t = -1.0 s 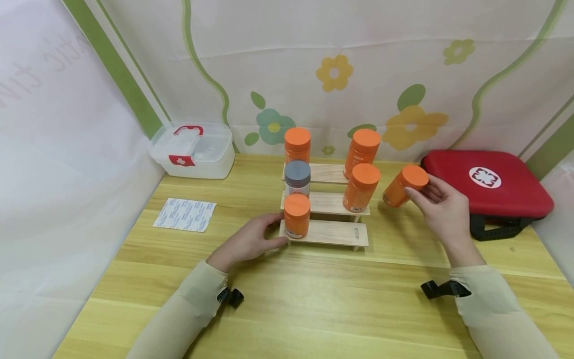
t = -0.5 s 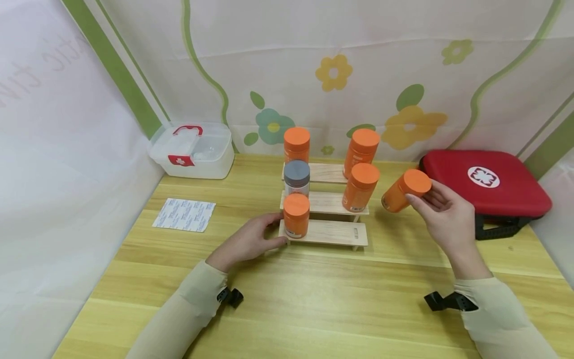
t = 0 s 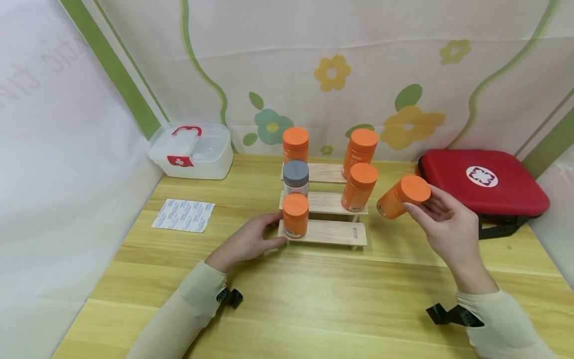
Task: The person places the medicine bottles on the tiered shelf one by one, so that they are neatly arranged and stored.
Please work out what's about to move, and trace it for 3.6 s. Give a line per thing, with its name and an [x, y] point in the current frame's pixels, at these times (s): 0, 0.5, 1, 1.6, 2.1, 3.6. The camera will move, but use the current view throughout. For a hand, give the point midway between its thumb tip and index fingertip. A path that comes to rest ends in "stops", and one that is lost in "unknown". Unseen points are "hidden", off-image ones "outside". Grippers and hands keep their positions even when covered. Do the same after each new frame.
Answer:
orange medicine bottle: [404, 196] [400, 205] [390, 211] [376, 217] [367, 219] [359, 219]
right hand: [415, 197] [413, 208] [403, 216] [388, 221] [376, 221] [364, 221]

